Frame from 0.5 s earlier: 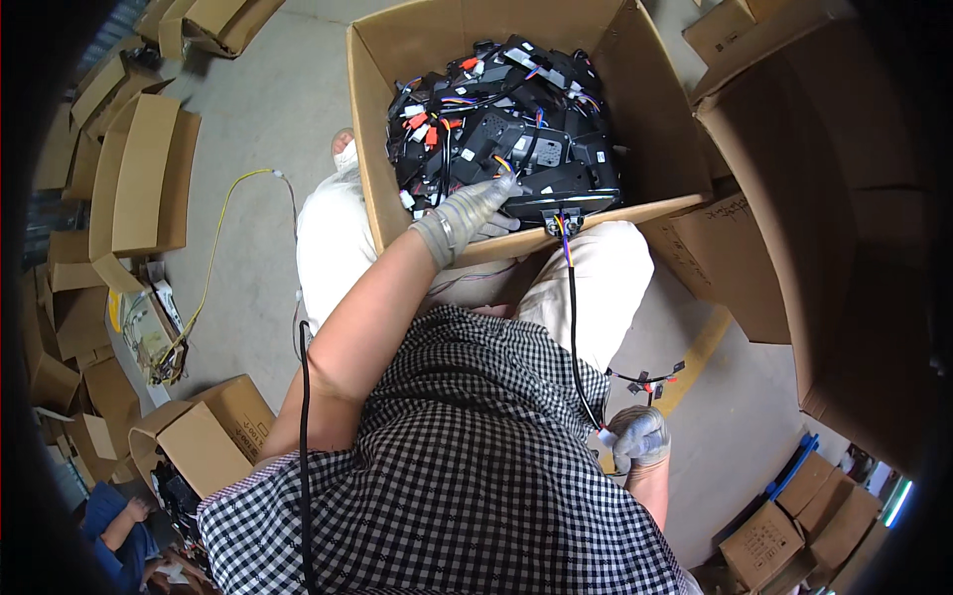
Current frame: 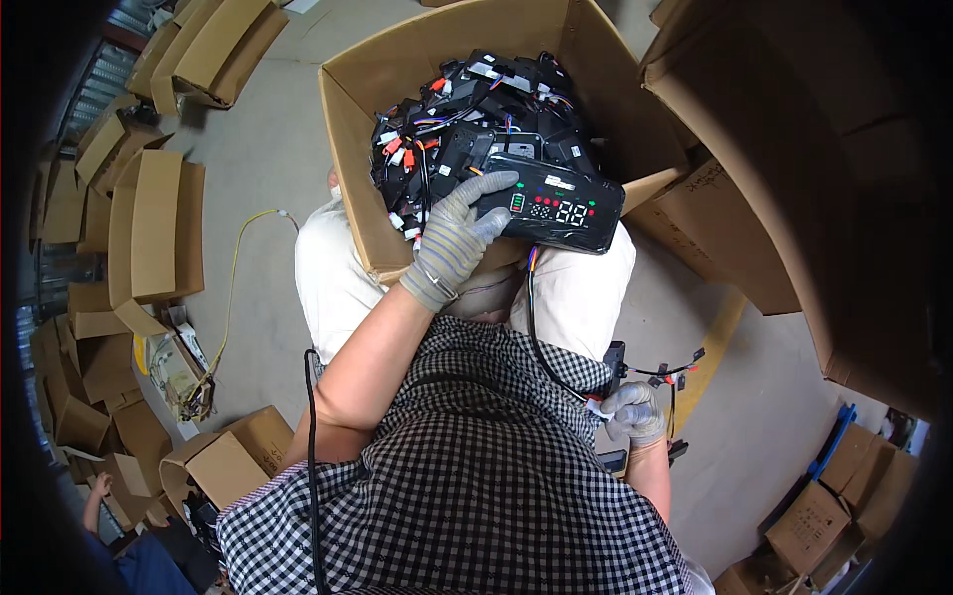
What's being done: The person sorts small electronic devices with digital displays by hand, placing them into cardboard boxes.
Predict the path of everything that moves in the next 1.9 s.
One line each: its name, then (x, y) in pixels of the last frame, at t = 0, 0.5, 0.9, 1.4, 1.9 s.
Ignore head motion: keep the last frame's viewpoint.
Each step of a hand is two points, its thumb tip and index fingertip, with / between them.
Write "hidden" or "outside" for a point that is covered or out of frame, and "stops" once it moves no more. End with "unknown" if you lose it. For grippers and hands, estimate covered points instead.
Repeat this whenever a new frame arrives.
black digital display unit with cable: (548, 204) (730, 57) (772, 48) (643, 125) (212, 303)
large empty cardboard box: (816, 186) (816, 186) (881, 173) (795, 108) (162, 337)
thin test lead with connector: (605, 414) (603, 367) (641, 302) hidden hidden
left hand: (508, 218)/(516, 183) (701, 64)/(676, 26) (711, 11)/outside (527, 66)/(505, 50) (171, 401)/(180, 386)
right hand: (625, 418)/(611, 410) (659, 374)/(653, 355) (801, 302)/(786, 285) (796, 287)/(800, 266) (420, 132)/(383, 95)

